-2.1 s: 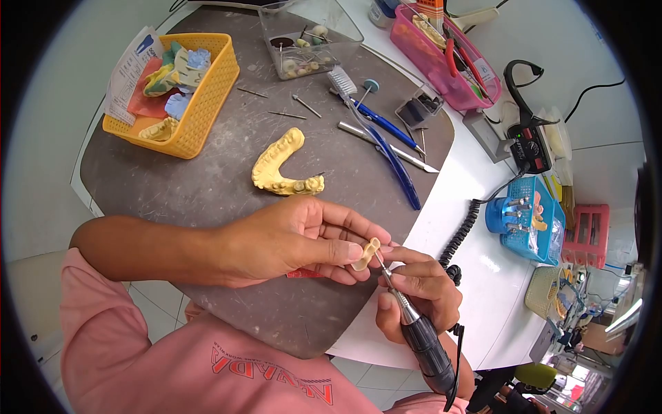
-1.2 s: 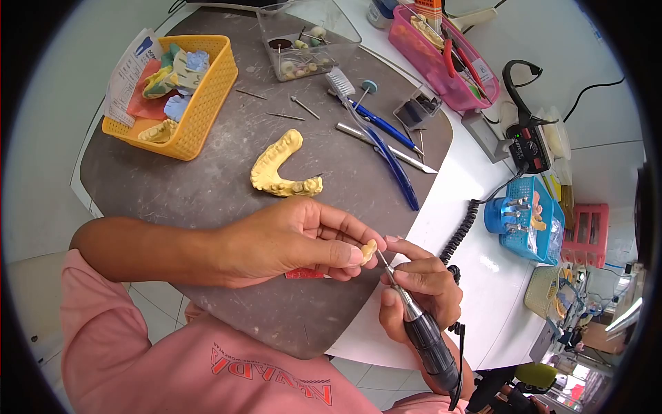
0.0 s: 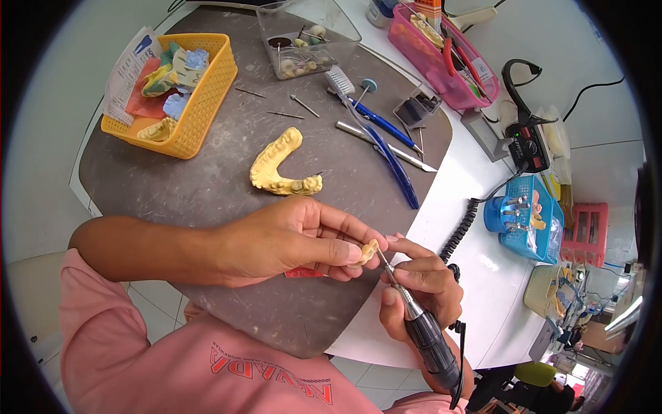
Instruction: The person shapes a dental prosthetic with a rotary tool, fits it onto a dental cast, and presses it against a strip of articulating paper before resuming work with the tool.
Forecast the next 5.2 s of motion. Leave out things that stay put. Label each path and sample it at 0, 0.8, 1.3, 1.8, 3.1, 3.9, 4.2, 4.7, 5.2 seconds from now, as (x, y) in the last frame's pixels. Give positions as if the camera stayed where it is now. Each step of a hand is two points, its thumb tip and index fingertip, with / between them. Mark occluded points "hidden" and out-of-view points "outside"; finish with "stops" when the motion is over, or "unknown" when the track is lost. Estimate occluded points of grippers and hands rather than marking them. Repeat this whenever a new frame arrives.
small tooth-colored dental bridge: (367, 252) (367, 251) (365, 251) (365, 251) (367, 250) (370, 259) (361, 267) (376, 196) (362, 200)
black rotary handpiece: (427, 335) (430, 335) (428, 333) hidden (468, 317) (443, 202) (454, 208) stops
left hand: (360, 250)/(377, 241) (360, 253)/(376, 242) (359, 251)/(376, 244) (359, 250)/(374, 245) (361, 255)/(377, 243) (369, 272)/(369, 253) (362, 283)/(355, 260) (356, 164)/(338, 174) (263, 198)/(289, 119)

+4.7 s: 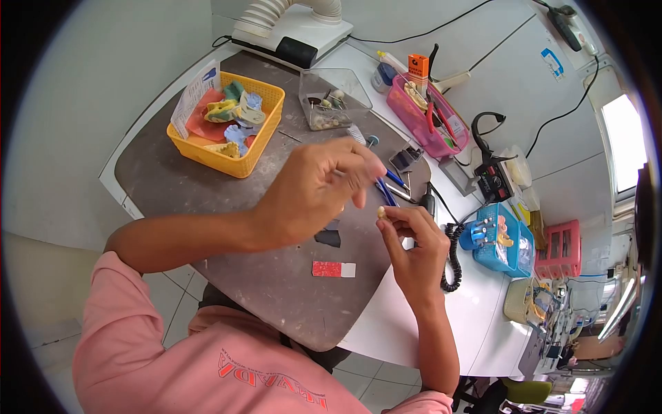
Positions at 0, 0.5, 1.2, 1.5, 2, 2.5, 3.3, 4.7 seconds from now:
small tooth-colored dental bridge: (382, 212) (369, 219) (402, 212) (392, 213) (386, 215) (381, 219) (382, 224) (373, 229)
yellow horseshoe-shaped dental cast: (309, 193) (309, 193) (376, 199) (376, 205) (376, 207) (376, 209) (377, 218) (364, 223)
left hand: (381, 182)/(368, 190) (301, 213)/(326, 159) (374, 213)/(382, 173) (370, 220)/(380, 178) (368, 221)/(380, 179) (369, 223)/(380, 182) (370, 228)/(379, 191) (364, 237)/(360, 196)
right hand: (383, 220)/(386, 208) (375, 227)/(377, 216) (400, 215)/(398, 206) (386, 220)/(387, 209) (382, 222)/(382, 209) (378, 222)/(379, 210) (383, 224)/(382, 220) (361, 250)/(379, 219)

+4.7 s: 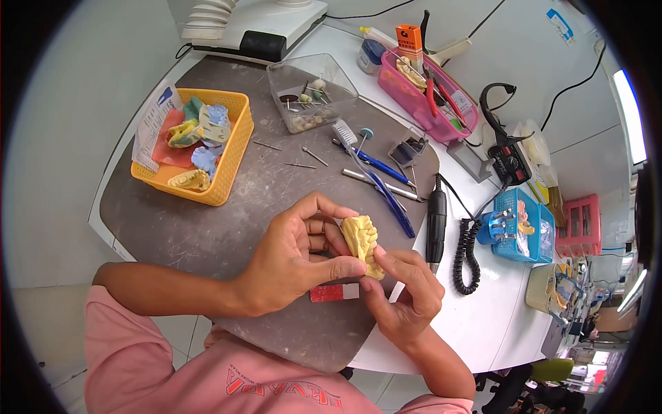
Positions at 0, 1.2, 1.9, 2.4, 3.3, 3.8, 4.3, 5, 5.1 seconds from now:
small tooth-colored dental bridge: (370, 254) (372, 251) (372, 252) (372, 247) (358, 246) (352, 250) (353, 244) (369, 242) (369, 240)
yellow horseshoe-shaped dental cast: (361, 244) (361, 243) (363, 246) (365, 244) (376, 229) (372, 242) (375, 232) (366, 232) (365, 232)
left hand: (360, 267)/(352, 214) (358, 251)/(353, 213) (359, 248)/(354, 217) (358, 250)/(357, 213) (352, 234)/(365, 208) (354, 233)/(373, 234) (355, 231)/(368, 222) (356, 242)/(361, 188) (357, 244)/(363, 189)
right hand: (360, 276)/(376, 243) (356, 279)/(378, 246) (354, 278)/(377, 246) (358, 278)/(381, 253) (382, 251)/(402, 213) (383, 258)/(399, 233) (398, 254)/(406, 225) (382, 253)/(402, 220) (362, 267)/(383, 235)

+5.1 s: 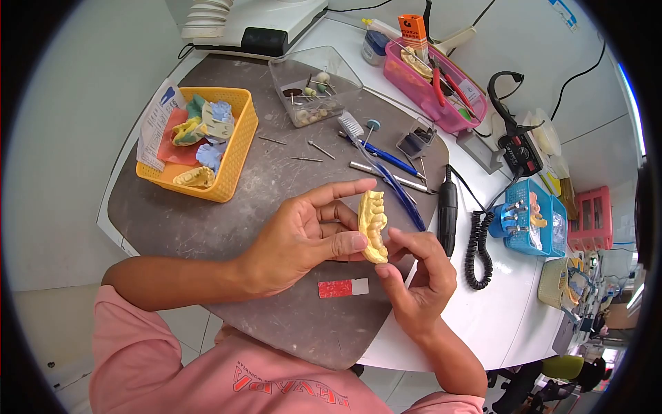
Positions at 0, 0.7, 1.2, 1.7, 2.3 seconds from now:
small tooth-colored dental bridge: (376, 234) (376, 232) (366, 181) (178, 140) hidden
yellow horseshoe-shaped dental cast: (372, 226) (370, 226) (354, 176) (163, 138) (158, 160)
left hand: (364, 238)/(370, 181) (365, 243)/(366, 190) (304, 226)/(298, 145) (117, 184)/(110, 163) (129, 185)/(123, 166)
right hand: (371, 261)/(391, 228) (378, 258)/(393, 233) (371, 208)/(373, 183) (194, 130)/(187, 114) (178, 161)/(175, 145)

